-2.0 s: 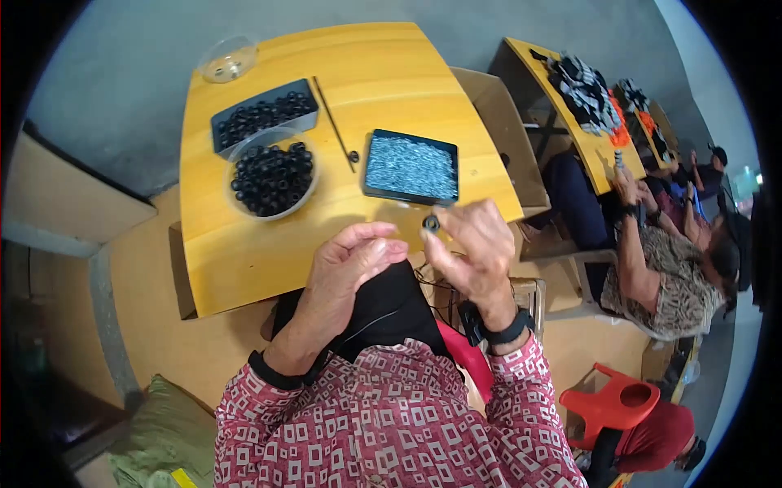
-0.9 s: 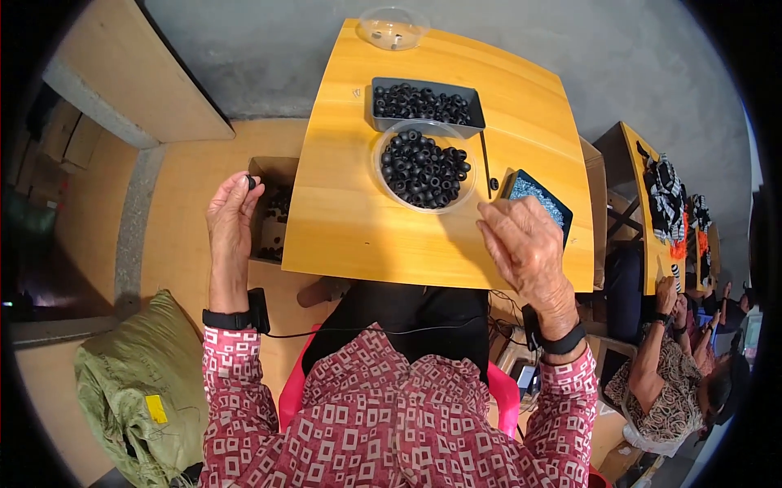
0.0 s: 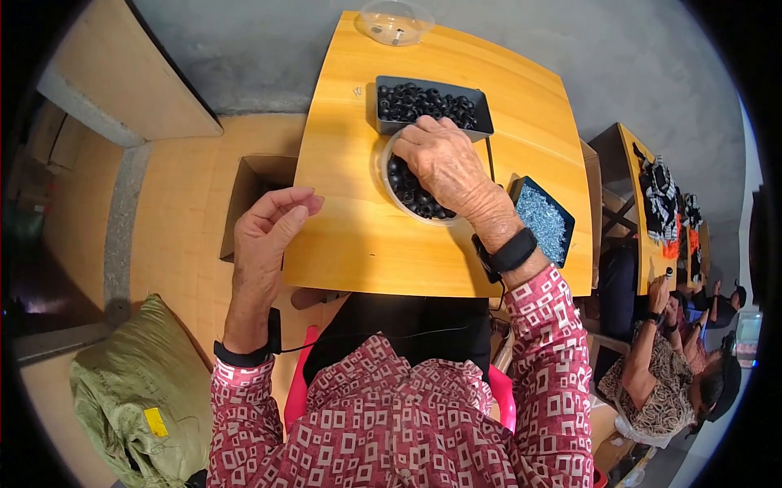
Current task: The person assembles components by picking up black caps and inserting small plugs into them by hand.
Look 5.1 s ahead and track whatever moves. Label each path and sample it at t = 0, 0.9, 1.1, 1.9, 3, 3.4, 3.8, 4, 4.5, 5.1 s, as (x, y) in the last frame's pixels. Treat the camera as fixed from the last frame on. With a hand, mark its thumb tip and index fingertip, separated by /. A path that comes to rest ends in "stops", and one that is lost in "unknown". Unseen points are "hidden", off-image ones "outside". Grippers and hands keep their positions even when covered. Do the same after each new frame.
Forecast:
black round hollow cap: hidden (431, 258) (451, 261) (478, 261) (515, 256) (516, 258) (519, 270) (517, 271) (512, 270) (508, 272)
small metal spring: hidden hidden hidden (547, 217) (534, 259) (524, 266) hidden hidden hidden hidden
left hand: (303, 208)/(307, 192) (426, 260)/(430, 245) (448, 267)/(452, 249) (470, 255)/(479, 253) (504, 246)/(513, 253) (507, 260)/(510, 254) (508, 276)/(513, 266) (508, 278)/(515, 262) (508, 281)/(511, 266) (502, 278)/(504, 269)
right hand: (416, 156)/(409, 152) (535, 231)/(536, 215) (551, 229)/(553, 219) (550, 224)/(553, 222) (538, 268)/(546, 256) (525, 277)/(533, 265) (530, 286)/(534, 271) (528, 289)/(531, 275) (518, 285)/(528, 267) (511, 286)/(520, 265)

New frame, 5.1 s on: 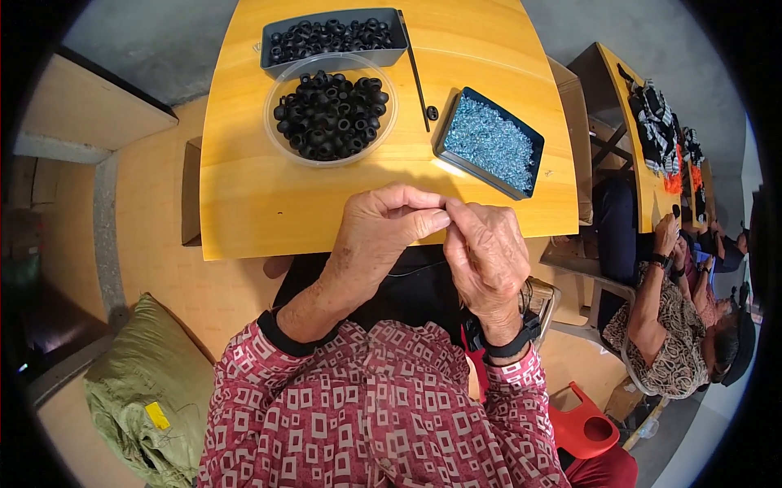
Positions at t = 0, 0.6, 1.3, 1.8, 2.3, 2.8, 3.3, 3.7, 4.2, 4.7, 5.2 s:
black round hollow cap: (447, 210) (445, 213) (445, 219) (438, 221) (424, 217) (386, 219) (382, 214) (375, 207) (390, 204) (411, 212) (410, 216)
small metal spring: hidden (462, 216) (455, 222) (433, 221) (411, 220) (390, 220) (386, 214) (379, 207) (393, 205) (412, 212) hidden
small black plug: hidden hidden hidden hidden hidden hidden hidden (367, 106) (418, 181) (425, 214) (423, 212)
left hand: (441, 219)/(444, 207) (437, 222)/(440, 205) (435, 230)/(438, 215) (424, 224)/(435, 215) (408, 224)/(424, 211) (376, 226)/(389, 213) (374, 222)/(382, 210) (368, 219)/(376, 202) (381, 219)/(389, 190) (399, 222)/(408, 200) (395, 221)/(405, 203)
right hand: (456, 228)/(456, 200) (469, 230)/(480, 211) (456, 234)/(465, 218) (447, 243)/(449, 228) (427, 236)/(427, 219) (392, 94)/(383, 79) (366, 105)/(357, 101) (378, 116)/(372, 103) (430, 193)/(428, 177) (442, 219)/(437, 208) (441, 221)/(437, 209)

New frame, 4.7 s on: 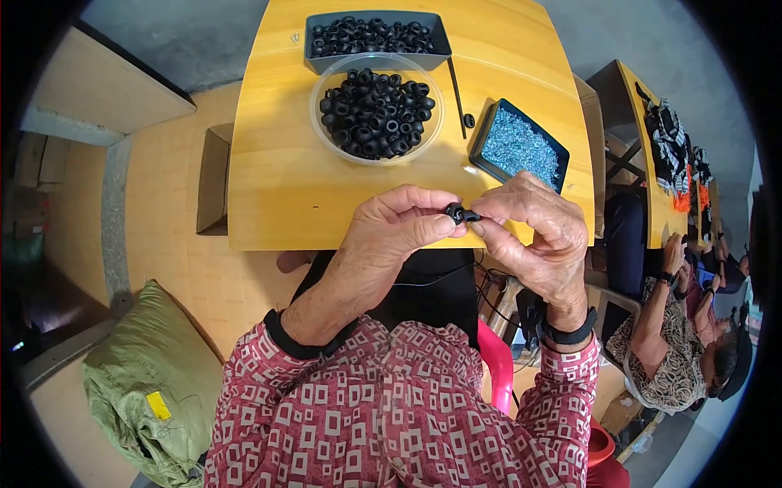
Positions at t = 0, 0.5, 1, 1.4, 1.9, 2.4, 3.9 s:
black round hollow cap: (455, 213) (453, 217) (456, 215) (457, 220) (453, 221) (446, 219) (467, 246)
small black plug: (472, 216) (468, 214) (475, 216) (472, 218) (464, 220) (454, 220) hidden
left hand: (444, 222)/(452, 202) (440, 221)/(448, 205) (444, 223)/(451, 204) (448, 231)/(453, 207) (446, 231)/(450, 214) (439, 228)/(442, 211) (454, 245)/(460, 235)
right hand: (486, 223)/(484, 211) (483, 225)/(483, 212) (487, 225)/(488, 213) (486, 225)/(487, 212) (483, 231)/(479, 216) (464, 237)/(458, 211) (473, 256)/(474, 226)

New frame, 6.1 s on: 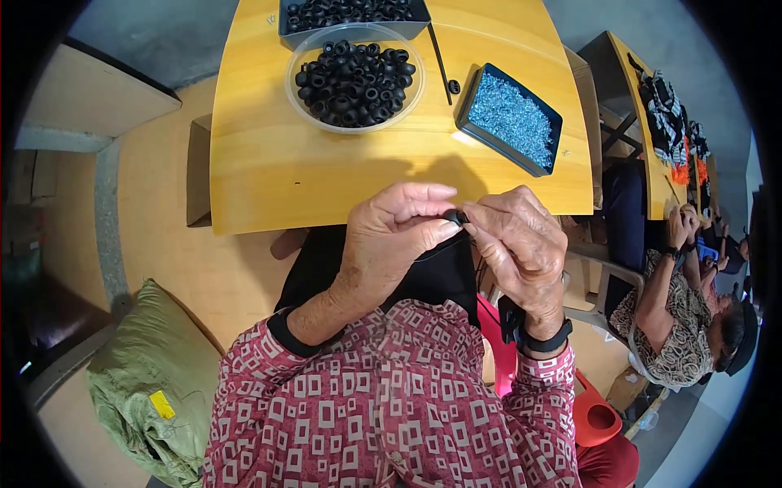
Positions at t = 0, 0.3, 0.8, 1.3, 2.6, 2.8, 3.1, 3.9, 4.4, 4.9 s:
black round hollow cap: (453, 218) (451, 220) (461, 224) (463, 227) (464, 229) (463, 230) (465, 231) (461, 227) (468, 237) (467, 229)
small black plug: (463, 216) (461, 216) (469, 220) hidden (472, 225) (473, 227) (475, 229) (477, 234) (479, 237) (482, 224)
left hand: (447, 227)/(449, 193) (446, 228)/(445, 185) (452, 232)/(448, 180) (454, 234)/(450, 189) (454, 231)/(463, 217) (453, 233)/(462, 219) (457, 236)/(463, 221) (452, 236)/(459, 218) (457, 242)/(465, 230) (460, 236)/(471, 221)
right hand: (475, 228)/(473, 208) (470, 232)/(470, 210) (463, 241)/(475, 206) (465, 239)/(481, 209) (465, 239)/(483, 209) (467, 242)/(483, 212) (478, 243)/(487, 217) (472, 244)/(479, 218) (475, 251)/(490, 223) (485, 239)/(489, 225)

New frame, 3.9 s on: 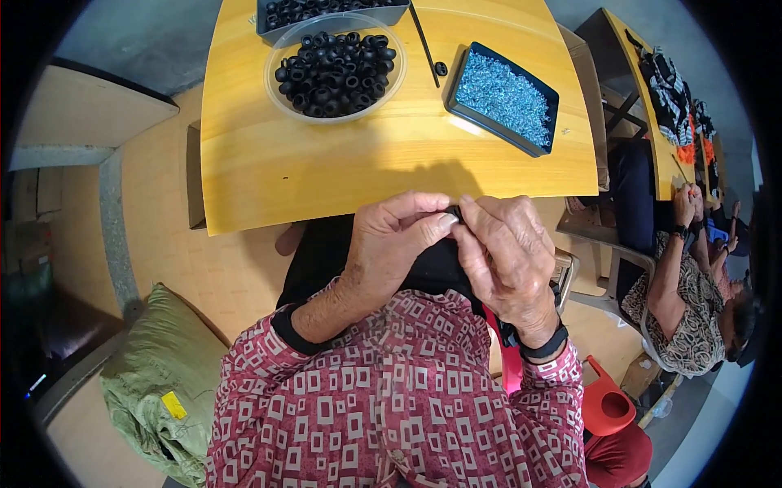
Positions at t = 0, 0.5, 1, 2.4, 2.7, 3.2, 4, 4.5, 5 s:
black round hollow cap: (452, 213) (460, 224) (459, 215) (450, 177) (451, 182) (455, 177) (455, 182) (450, 185) (456, 192)
small black plug: (469, 220) (471, 223) (474, 209) (462, 160) (461, 164) (481, 177) (469, 179) (462, 183) (466, 192)
left hand: (444, 223)/(451, 204) (449, 229)/(458, 217) (451, 223)/(463, 206) (442, 183)/(453, 166) (443, 187)/(454, 170) (447, 187)/(454, 164) (446, 195)/(451, 170) (444, 194)/(450, 174) (444, 195)/(454, 183)
right hand: (464, 230)/(469, 203) (469, 238)/(482, 207) (477, 224)/(481, 209) (470, 182)/(475, 169) (472, 176)/(474, 161) (486, 186)/(490, 175) (470, 188)/(479, 182) (468, 200)/(475, 180) (459, 208)/(471, 178)

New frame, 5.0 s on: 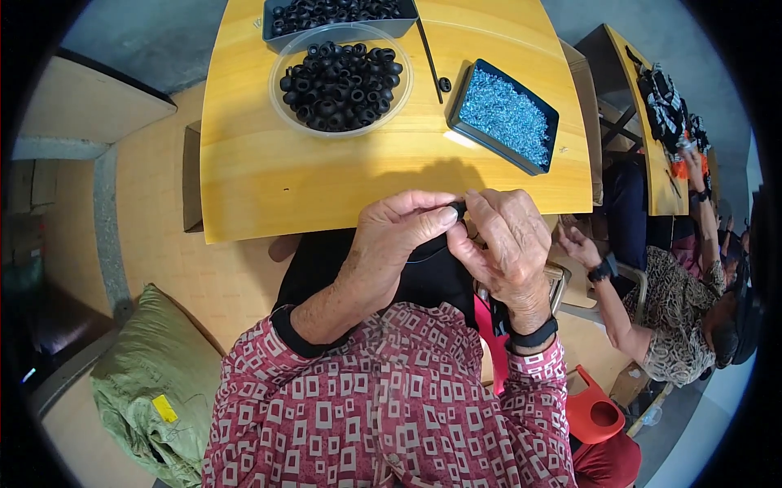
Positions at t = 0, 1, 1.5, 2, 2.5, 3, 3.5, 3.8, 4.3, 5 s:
black round hollow cap: (456, 210) (464, 232) (464, 239) (463, 234) (466, 239) (462, 224) (465, 225) (462, 225) (458, 228) (455, 230)
small black plug: (466, 211) (472, 227) (468, 226) (465, 224) (461, 222) (489, 210) (480, 222) (474, 224) hidden hidden
left hand: (444, 213)/(454, 201) (455, 238)/(461, 224) (456, 252)/(456, 239) (454, 243)/(462, 231) (457, 245)/(460, 238) (454, 235)/(461, 218) (456, 233)/(466, 216) (453, 235)/(462, 220) (449, 233)/(458, 220) (445, 224)/(456, 218)
right hand: (458, 226)/(472, 198) (463, 238)/(479, 212) (467, 250)/(479, 221) (471, 257)/(471, 212) (477, 241)/(471, 217) (492, 222)/(498, 212) (495, 229)/(493, 216) (492, 234)/(486, 221) (472, 246)/(468, 226) (455, 240)/(458, 214)

